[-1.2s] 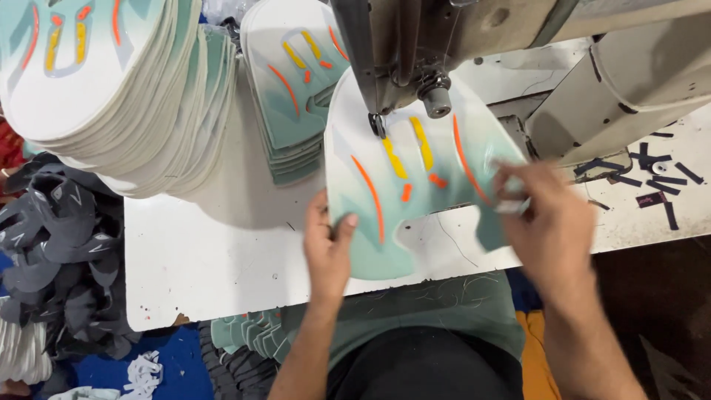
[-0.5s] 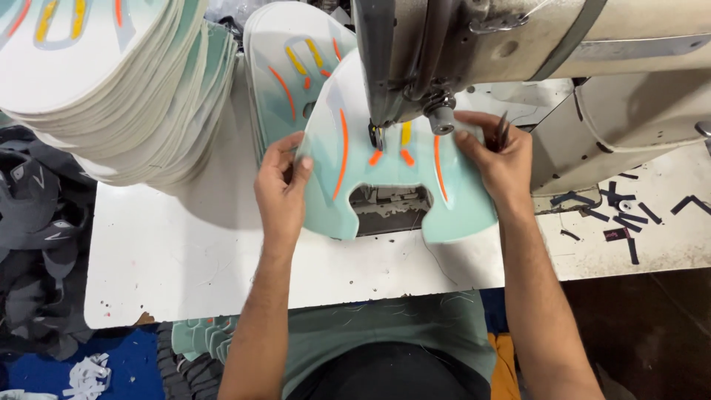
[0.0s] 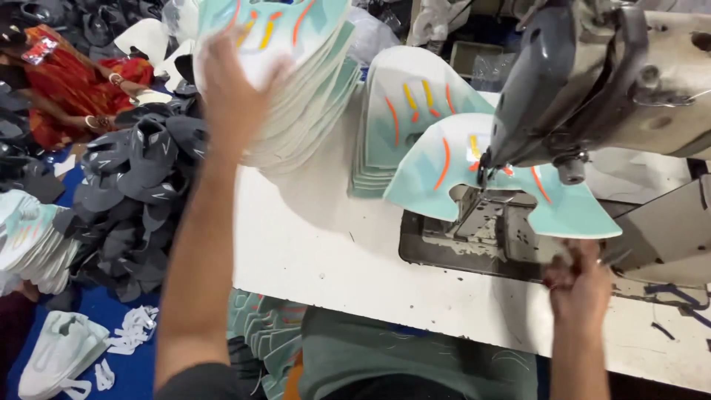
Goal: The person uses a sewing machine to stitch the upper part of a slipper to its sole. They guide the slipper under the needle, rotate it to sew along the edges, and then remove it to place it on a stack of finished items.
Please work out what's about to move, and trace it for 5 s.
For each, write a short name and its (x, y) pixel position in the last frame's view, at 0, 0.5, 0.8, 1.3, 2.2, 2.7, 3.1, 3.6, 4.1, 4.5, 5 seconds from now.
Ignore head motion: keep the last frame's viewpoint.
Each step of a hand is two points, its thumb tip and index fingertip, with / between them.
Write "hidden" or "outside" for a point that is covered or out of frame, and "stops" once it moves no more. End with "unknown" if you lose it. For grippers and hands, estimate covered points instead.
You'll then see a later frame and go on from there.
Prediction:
mint and white shoe upper: (491, 164) (491, 164) (491, 164) (491, 164) (491, 164) (491, 164) (491, 164) (491, 164) (491, 164) (471, 105) (471, 84)
mint and white shoe upper: (258, 33) (269, 19) (280, 30) (308, 275) (477, 280) (490, 241) (490, 232) (498, 203) stops
small bunch of mint and white shoe uppers: hidden hidden hidden (295, 280) (472, 295) (486, 290) (497, 287) stops
metal thread snips: (605, 260) (340, 128) (316, 112) hidden hidden (600, 267) (597, 252) (608, 209) hidden hidden hidden
left hand: (288, 63)/(238, 26) (253, 45)/(224, 48) (238, 39)/(240, 45) (274, 300)/(258, 275) (442, 319)/(402, 274) (450, 278)/(434, 227) (448, 237)/(445, 212) (455, 210)/(447, 185) (391, 124)/(378, 108) (437, 105)/(432, 72) (437, 84)/(435, 60)
right hand: (590, 235)/(576, 240) (321, 125)/(335, 86) (297, 106)/(308, 76) (345, 279)/(371, 239) (522, 337)/(554, 312) (553, 261)/(556, 247) (551, 243)/(553, 227) (559, 204)/(562, 190) (685, 117)/(682, 123) (542, 157)/(552, 156) (523, 157)/(510, 154)

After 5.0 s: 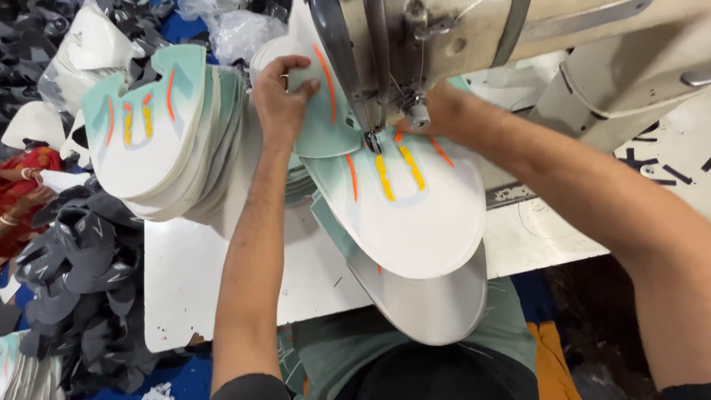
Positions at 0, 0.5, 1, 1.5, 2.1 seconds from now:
mint and white shoe upper: (333, 80) (292, 56) stops
mint and white shoe upper: (398, 169) (400, 173) (392, 145) (394, 129) (412, 139)
metal thread snips: hidden (488, 135) (478, 110) (480, 113) hidden
left hand: (316, 86)/(304, 66) (357, 226)/(346, 201) (370, 192)/(355, 172) (359, 160)/(350, 143) (363, 191)/(361, 175)
right hand: (426, 122)/(415, 123) (451, 145)/(458, 121) (447, 126)/(447, 108) (451, 121)/(450, 102) (479, 216)/(474, 198)

